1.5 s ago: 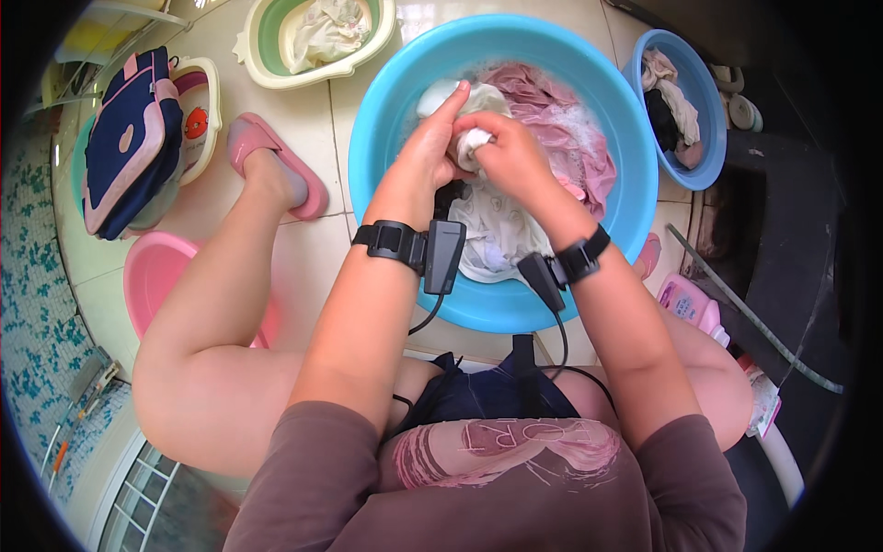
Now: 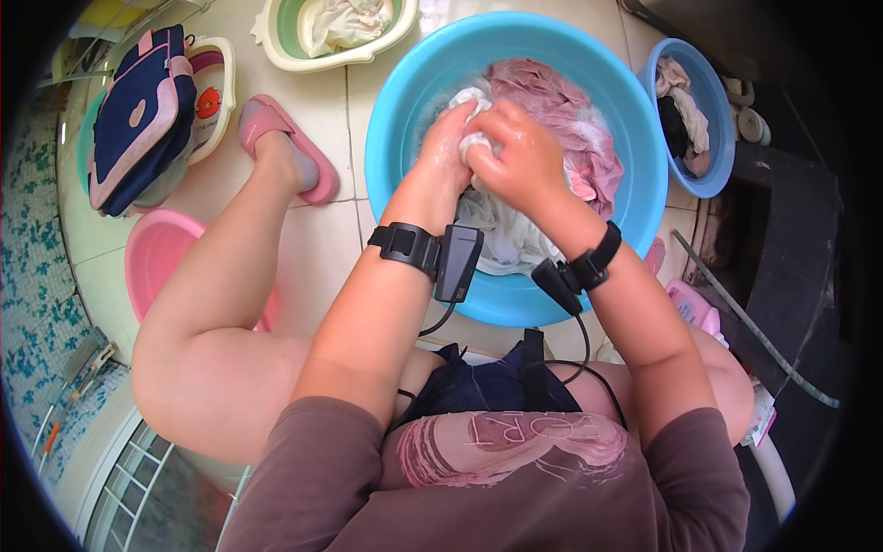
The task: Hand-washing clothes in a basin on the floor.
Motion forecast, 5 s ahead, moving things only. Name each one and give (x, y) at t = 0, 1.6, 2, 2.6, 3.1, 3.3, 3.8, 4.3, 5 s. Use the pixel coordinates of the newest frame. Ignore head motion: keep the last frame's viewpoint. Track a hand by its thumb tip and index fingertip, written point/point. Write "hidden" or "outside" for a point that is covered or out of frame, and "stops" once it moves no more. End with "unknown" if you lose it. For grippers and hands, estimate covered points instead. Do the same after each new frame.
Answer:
cream-white patterned garment: (473, 124) (497, 138) (463, 126) (495, 130) (525, 154) (534, 143) (500, 182) (524, 174) (628, 164)
left hand: (470, 89)/(495, 103) (480, 93)/(500, 99) (464, 118)/(452, 108) (479, 87)/(512, 101) (511, 116)/(528, 120) (503, 101)/(506, 105) (439, 96)/(441, 99) (468, 75)/(450, 67) (506, 59)/(516, 30)
right hand: (482, 136)/(478, 113) (508, 117)/(515, 118) (495, 126)/(504, 104) (490, 126)/(499, 114) (532, 108)/(536, 117) (567, 108)/(580, 117) (537, 240)/(540, 228) (620, 145)/(611, 146) (778, 169)/(765, 150)

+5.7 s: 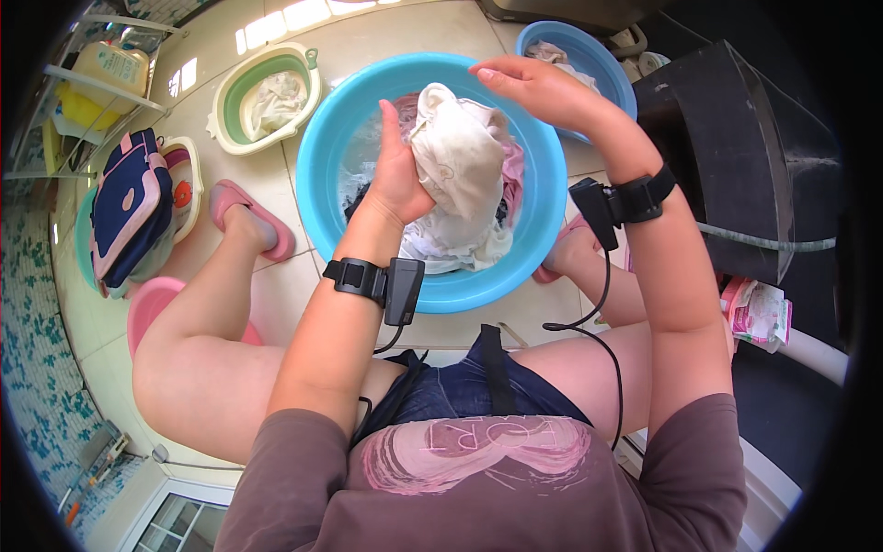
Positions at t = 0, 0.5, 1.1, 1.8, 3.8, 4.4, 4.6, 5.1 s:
cream-white patterned garment: (458, 159) (429, 172) (403, 176) (397, 177) (412, 140) (455, 167) (427, 150) (366, 119)
left hand: (380, 93)/(474, 103) (366, 117)/(389, 106) (351, 132)/(370, 126) (351, 145)/(371, 139) (361, 89)/(380, 75) (376, 79)/(412, 71) (347, 71)/(391, 59) (356, 105)/(375, 104)

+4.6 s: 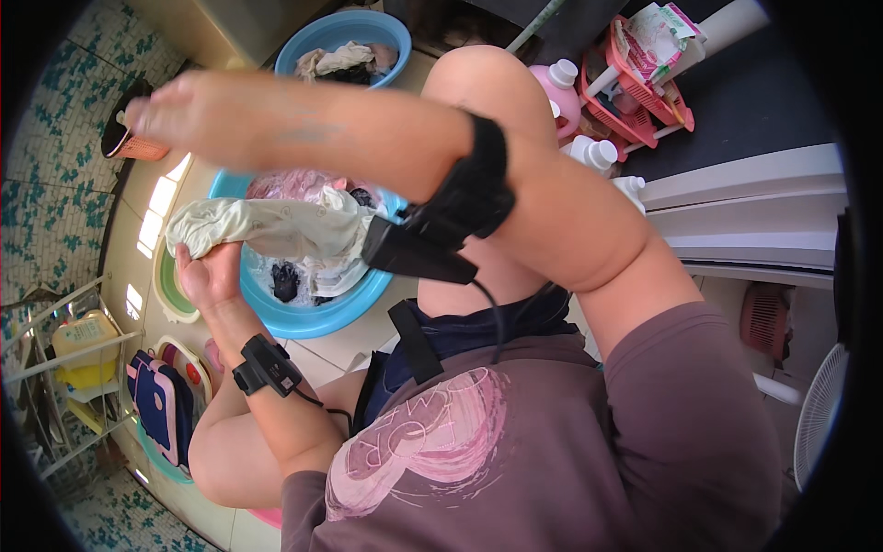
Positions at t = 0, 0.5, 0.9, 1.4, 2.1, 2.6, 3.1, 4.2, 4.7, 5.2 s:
cream-white patterned garment: (262, 225) (226, 239) (221, 249) (216, 261) (286, 216) (261, 230) (269, 239) (288, 214) (265, 224) (285, 234)
left hand: (176, 237)/(191, 204) (210, 240)/(225, 224) unknown
right hand: (135, 130)/(166, 119) (519, 153)/(502, 160) (505, 193)/(494, 195) (500, 189)/(484, 195) outside/(272, 7) (262, 173)/(276, 206) (283, 234)/(295, 239) (257, 200)/(271, 189) (259, 226)/(267, 219) (256, 226)/(264, 219)

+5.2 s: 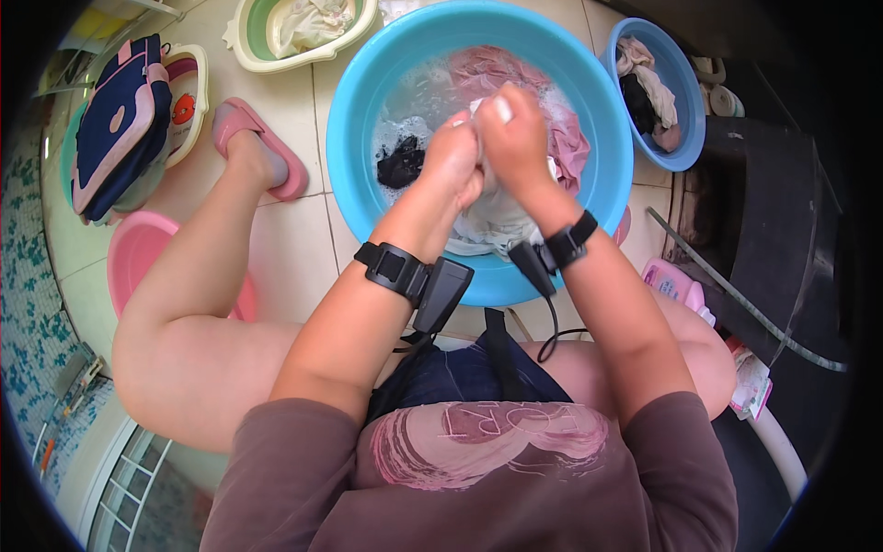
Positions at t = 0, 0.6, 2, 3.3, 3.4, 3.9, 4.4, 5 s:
cream-white patterned garment: (487, 145) (517, 115) (485, 122) (467, 130) (457, 134) (507, 104) (478, 115) (478, 121)
left hand: (483, 121)/(494, 100) (490, 97)/(491, 82) (460, 80)/(482, 84) (425, 30)/(402, 48) (425, 28)/(414, 48) (426, 61)/(420, 53) (457, 92)/(474, 89) (464, 94)/(475, 97)
right hand: (484, 105)/(494, 109) (546, 42)/(559, 58) (492, 84)/(505, 82) (510, 193)/(509, 156) (503, 169)/(513, 94) (591, 93)/(563, 74) (484, 107)/(500, 99) (468, 113)/(480, 100)

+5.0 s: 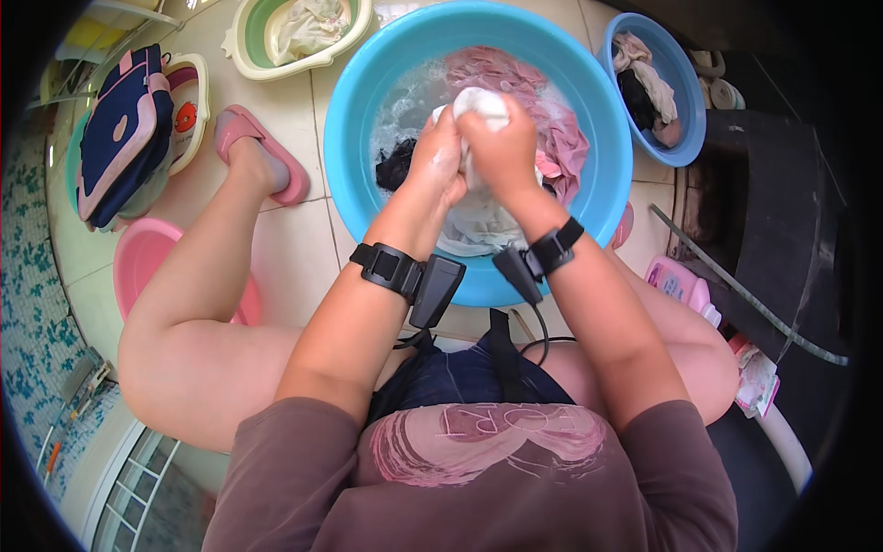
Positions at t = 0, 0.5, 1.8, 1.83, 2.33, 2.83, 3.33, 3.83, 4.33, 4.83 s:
cream-white patterned garment: (476, 121) (541, 143) (523, 138) (519, 137) (536, 140) (514, 127) (481, 100) (451, 110) (455, 111) (436, 122)
left hand: (462, 95)/(474, 97) (433, 79)/(415, 49) (456, 55)/(495, 69) (452, 50)/(491, 62) (479, 74)/(505, 91) (497, 82)/(503, 63) (439, 103)/(416, 91) (421, 91)/(433, 103) (432, 87)/(458, 87) (416, 92)/(415, 107)
right hand: (466, 114)/(478, 100) (585, 128)/(582, 99) (566, 118)/(539, 115) (559, 129)/(532, 129) (608, 103)/(562, 95) (512, 124)/(531, 119) (510, 94)/(527, 88) (458, 99)/(457, 82) (447, 89)/(461, 83) (450, 118)/(448, 112)

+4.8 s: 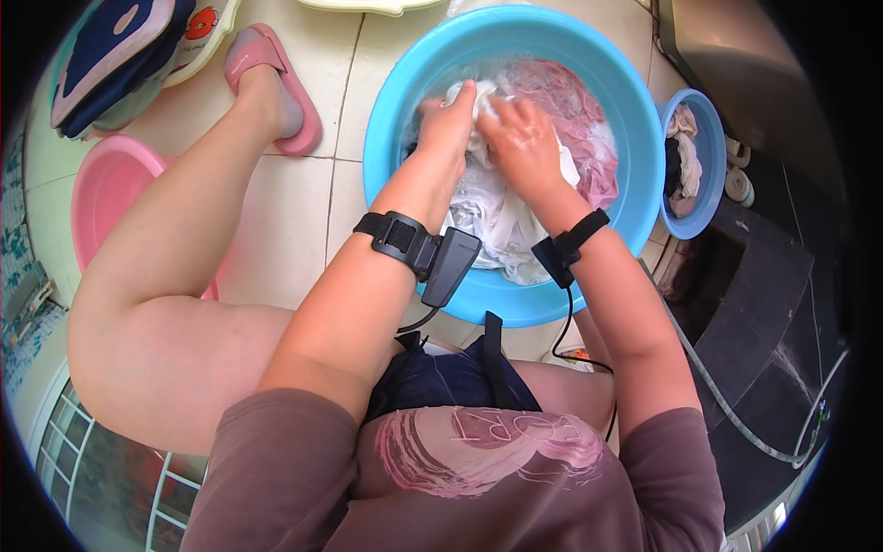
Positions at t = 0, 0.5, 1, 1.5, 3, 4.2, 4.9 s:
cream-white patterned garment: (483, 117) (492, 118) (498, 129) (500, 119) (500, 122) (526, 113) (566, 174)
left hand: (477, 80)/(462, 91) (470, 62)/(490, 78) (478, 80)/(498, 96) (474, 60)/(478, 91) (479, 56)/(476, 71) (498, 116)/(516, 70) (544, 123)/(534, 74)
right hand: (500, 119)/(499, 112) (504, 121)/(497, 105) (491, 123)/(501, 119) (506, 125)/(506, 100) (508, 93)/(500, 83) (537, 157)/(547, 140) (602, 194)/(565, 170)

